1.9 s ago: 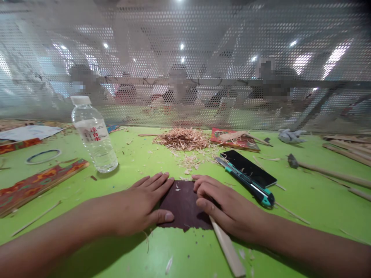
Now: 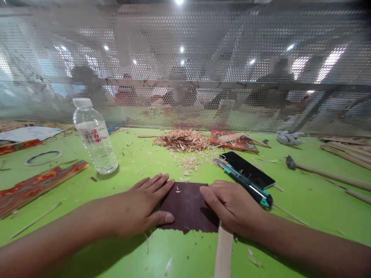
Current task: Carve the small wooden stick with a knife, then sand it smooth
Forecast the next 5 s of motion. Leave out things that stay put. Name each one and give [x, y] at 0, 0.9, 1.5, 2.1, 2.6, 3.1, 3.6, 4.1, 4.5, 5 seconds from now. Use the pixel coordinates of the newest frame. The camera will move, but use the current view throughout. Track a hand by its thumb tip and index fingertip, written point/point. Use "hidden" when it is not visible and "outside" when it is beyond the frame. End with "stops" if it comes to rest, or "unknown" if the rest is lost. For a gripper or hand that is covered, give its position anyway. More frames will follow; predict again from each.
small flat wooden stick: [225, 243] [228, 247] [231, 249] [217, 238] stops
right hand: [199, 191]/[217, 210] [203, 210]/[219, 224] [205, 211]/[223, 223] [200, 195]/[221, 211] [198, 196]/[219, 210] stops

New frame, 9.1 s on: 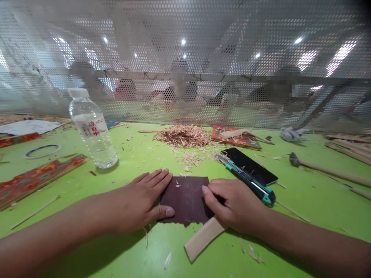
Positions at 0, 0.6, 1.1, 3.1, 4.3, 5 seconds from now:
small flat wooden stick: [213, 229] [214, 216] [214, 216] [238, 178] [210, 209] [199, 192]
right hand: [202, 191]/[219, 206] [203, 184]/[220, 198] [203, 183]/[220, 196] [218, 154]/[226, 178] [202, 184]/[219, 198] [195, 194]/[199, 195]

